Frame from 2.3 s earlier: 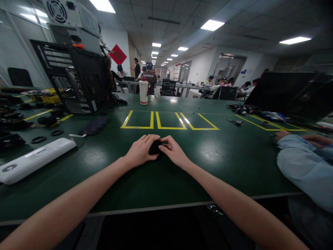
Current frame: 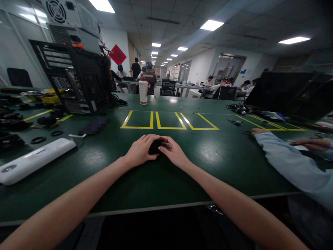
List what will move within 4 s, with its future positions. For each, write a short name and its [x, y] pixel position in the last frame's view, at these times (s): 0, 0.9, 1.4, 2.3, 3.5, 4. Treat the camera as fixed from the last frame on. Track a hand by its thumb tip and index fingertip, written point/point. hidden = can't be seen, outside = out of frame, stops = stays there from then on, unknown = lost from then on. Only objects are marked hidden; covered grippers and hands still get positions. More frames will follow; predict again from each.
black cylindrical lens body: [153, 147] [153, 147] [151, 143] [162, 131] hidden hidden
black lens ring: [160, 145] [163, 146] [165, 147] [184, 137] [125, 189] hidden
left hand: [157, 154]/[160, 138] [156, 154]/[160, 138] [156, 148]/[155, 135] [167, 136]/[164, 126] unknown
right hand: [161, 148]/[159, 139] [160, 151]/[160, 142] [163, 149]/[164, 141] [182, 139]/[184, 132] [116, 207]/[120, 169] [182, 191]/[176, 179]

